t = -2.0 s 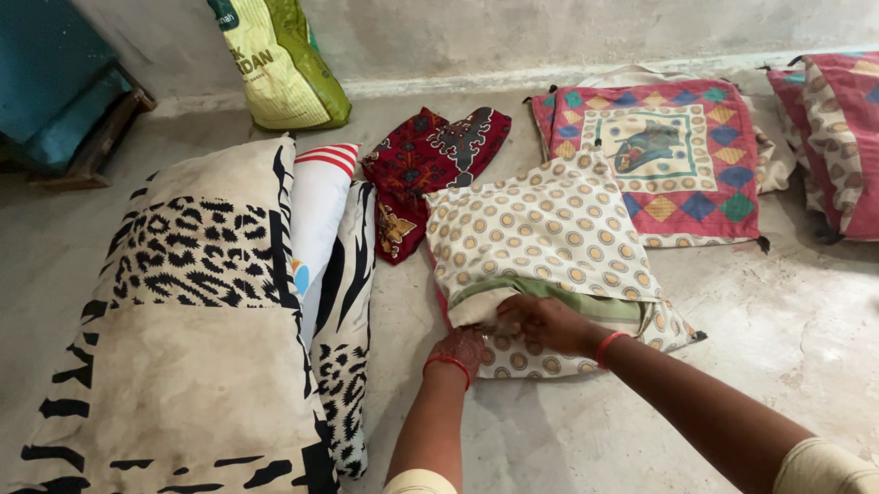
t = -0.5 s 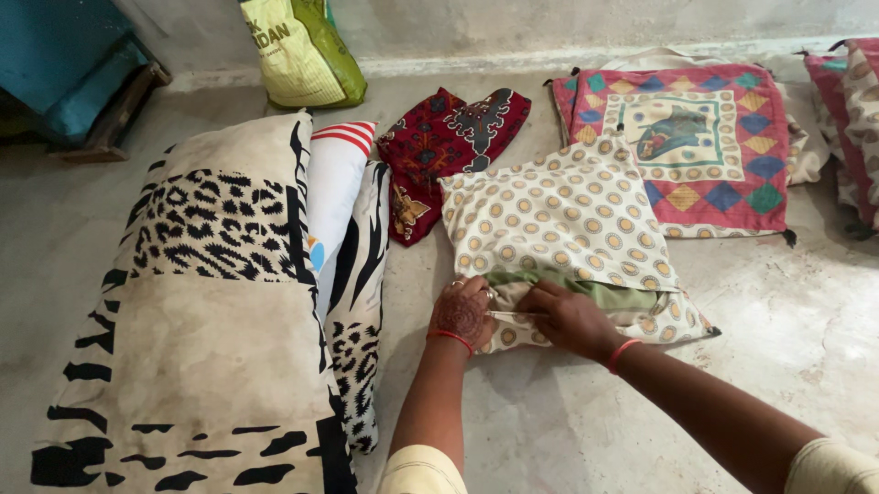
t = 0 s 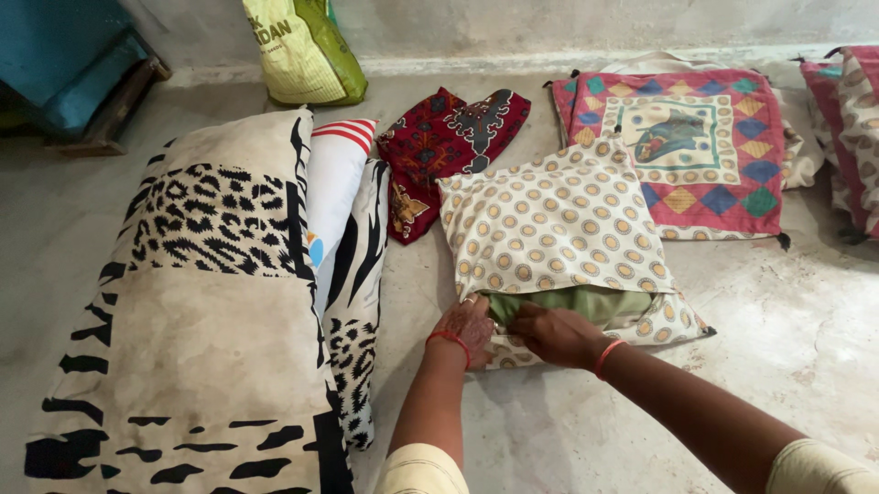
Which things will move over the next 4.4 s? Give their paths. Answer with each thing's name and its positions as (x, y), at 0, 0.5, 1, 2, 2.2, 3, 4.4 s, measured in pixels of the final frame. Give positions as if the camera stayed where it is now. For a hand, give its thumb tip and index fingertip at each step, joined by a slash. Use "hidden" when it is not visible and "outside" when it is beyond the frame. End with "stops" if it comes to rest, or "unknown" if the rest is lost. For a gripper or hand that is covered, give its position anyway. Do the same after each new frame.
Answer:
left hand: (491, 363)/(482, 334) (492, 349)/(480, 326) (495, 363)/(466, 341) (482, 305)/(472, 303) (473, 318)/(475, 317) (513, 305)/(517, 280) (514, 312)/(519, 300)
right hand: (521, 339)/(509, 330) (532, 347)/(522, 334) (573, 346)/(568, 344) (629, 295)/(645, 294) (615, 292)/(621, 283) (624, 288)/(623, 280) (604, 317)/(597, 308)

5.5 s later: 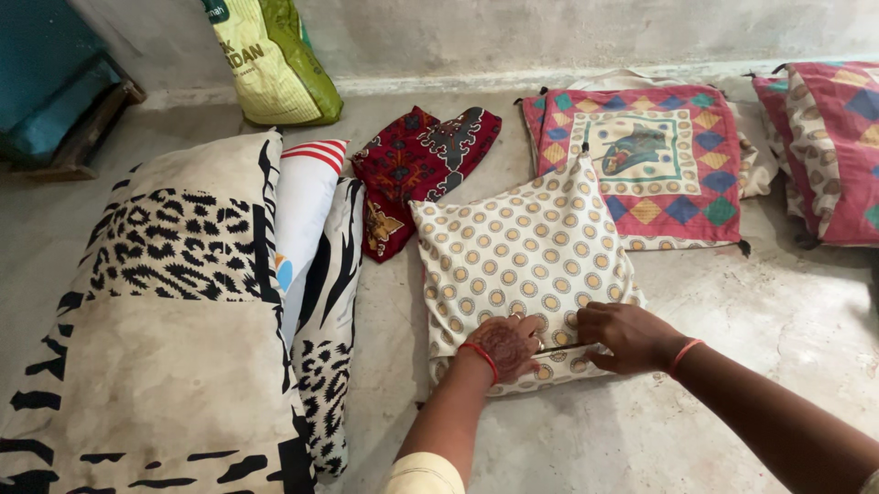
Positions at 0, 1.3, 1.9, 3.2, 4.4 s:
square cushion with dotted and pink patterned cover: (527, 277) (535, 275) (536, 281) (564, 187) (532, 295)
left hand: (537, 370)/(532, 348) (471, 350)/(447, 327) (432, 320)/(404, 322) (495, 263)/(485, 276) (446, 302)/(419, 293)
right hand: (588, 356)/(578, 341) (617, 320)/(616, 305) (626, 280)/(646, 266) (566, 138)/(574, 118) (563, 303)/(579, 269)

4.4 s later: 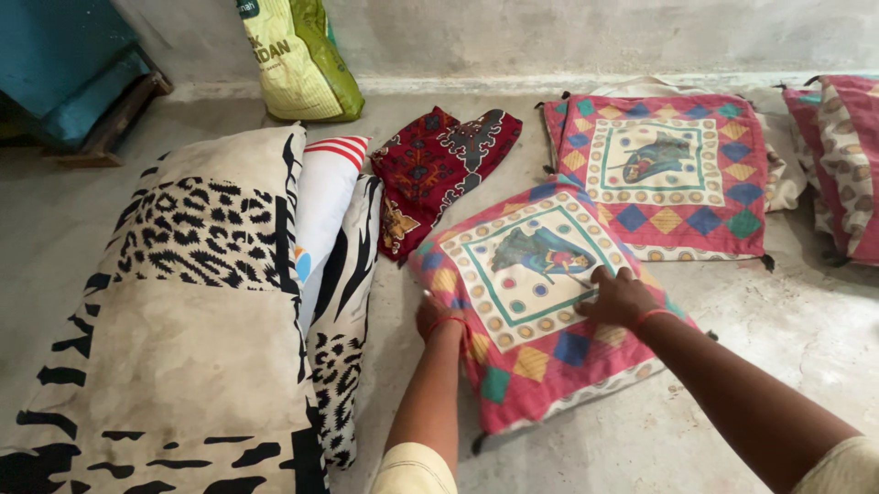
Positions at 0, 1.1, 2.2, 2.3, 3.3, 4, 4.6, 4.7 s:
square cushion with dotted and pink patterned cover: (544, 299) (528, 278) (493, 213) (495, 188) (512, 179) (532, 211) (518, 237) (522, 250)
left hand: (458, 304)/(431, 294) (438, 321)/(441, 333) (380, 220)/(392, 228) (360, 182)/(372, 186) (349, 139)/(359, 149) (354, 146)/(364, 171) (419, 239)/(407, 240) (425, 275)/(406, 276)
right hand: (576, 308)/(593, 274) (622, 303)/(637, 332) (609, 142)/(603, 152) (624, 102)/(621, 121) (671, 66)/(667, 71) (718, 98)/(705, 112) (639, 190)/(631, 192) (628, 234)/(626, 233)

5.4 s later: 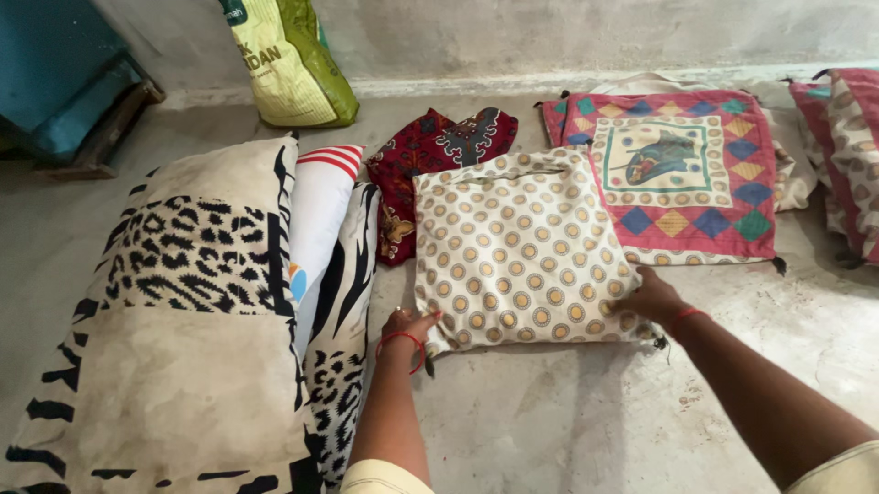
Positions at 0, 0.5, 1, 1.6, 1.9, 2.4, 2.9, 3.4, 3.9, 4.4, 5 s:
square cushion with dotted and pink patterned cover: (525, 252) (520, 270) (525, 266) (545, 314) (543, 308) (552, 362) (567, 351) (563, 340) (563, 334) stops
left hand: (441, 313)/(419, 320) (428, 325)/(411, 330) (429, 289)/(405, 301) (443, 326)/(409, 330) (458, 305)/(402, 296) (436, 360)/(406, 333) (482, 278)/(477, 264) (487, 261)/(481, 248) (484, 265)/(472, 251) (465, 264)/(458, 264) (461, 253)/(455, 249)
right hand: (611, 309)/(627, 279) (622, 337)/(625, 323) (612, 287)/(622, 258) (639, 298)/(638, 289) (610, 316)/(625, 286) (654, 363)/(652, 334) (623, 247)/(603, 240) (593, 248)/(585, 244) (591, 254)/(591, 241) (593, 251)/(587, 243) (584, 239)/(598, 234)

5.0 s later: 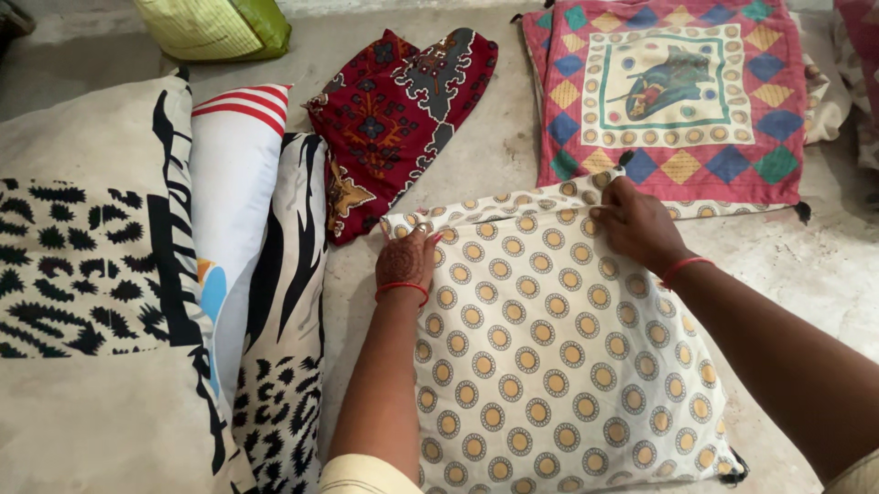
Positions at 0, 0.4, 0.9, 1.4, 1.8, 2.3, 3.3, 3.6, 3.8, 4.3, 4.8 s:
square cushion with dotted and pink patterned cover: (560, 340) (559, 334) (552, 325) (550, 333) (549, 327) stops
left hand: (435, 236)/(427, 230) (432, 220)/(419, 221) (425, 236)/(399, 233) (399, 229)/(390, 226) (385, 228)/(374, 228) (417, 214)/(403, 200) (487, 221)/(478, 211) (489, 214)/(484, 203) (490, 214)/(485, 209) (502, 216)/(490, 211) (490, 229)/(475, 226)
right hand: (595, 212)/(612, 206) (589, 194)/(598, 189) (588, 201)/(598, 199) (601, 191)/(592, 181) (600, 178)/(611, 160) (588, 182)/(594, 163) (541, 210)/(541, 212) (540, 211)/(542, 207) (540, 219)/(541, 210) (543, 221)/(539, 207) (551, 199)/(557, 204)

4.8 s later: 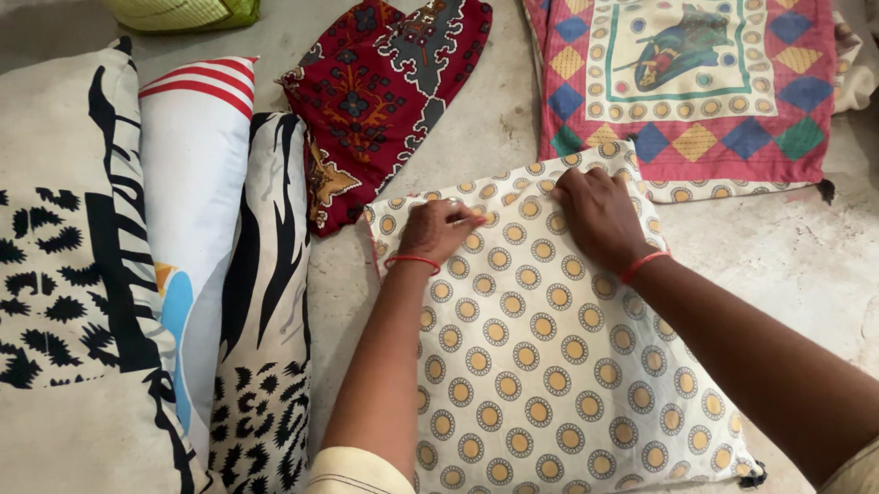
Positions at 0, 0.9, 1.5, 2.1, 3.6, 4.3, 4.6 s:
square cushion with dotted and pink patterned cover: (552, 327) (556, 326) (561, 333) (552, 340) (546, 98) (533, 351) (533, 351)
left hand: (486, 224)/(470, 219) (495, 221)/(485, 201) (480, 259)/(450, 215) (379, 287)/(377, 315) (289, 209)/(305, 189) (361, 356)/(381, 358) (385, 324)/(375, 306)
right hand: (556, 191)/(562, 196) (559, 205)/(551, 179) (581, 227)/(590, 187) (681, 245)/(680, 272) (742, 138)/(732, 116) (712, 309)/(677, 300) (712, 296)/(688, 279)

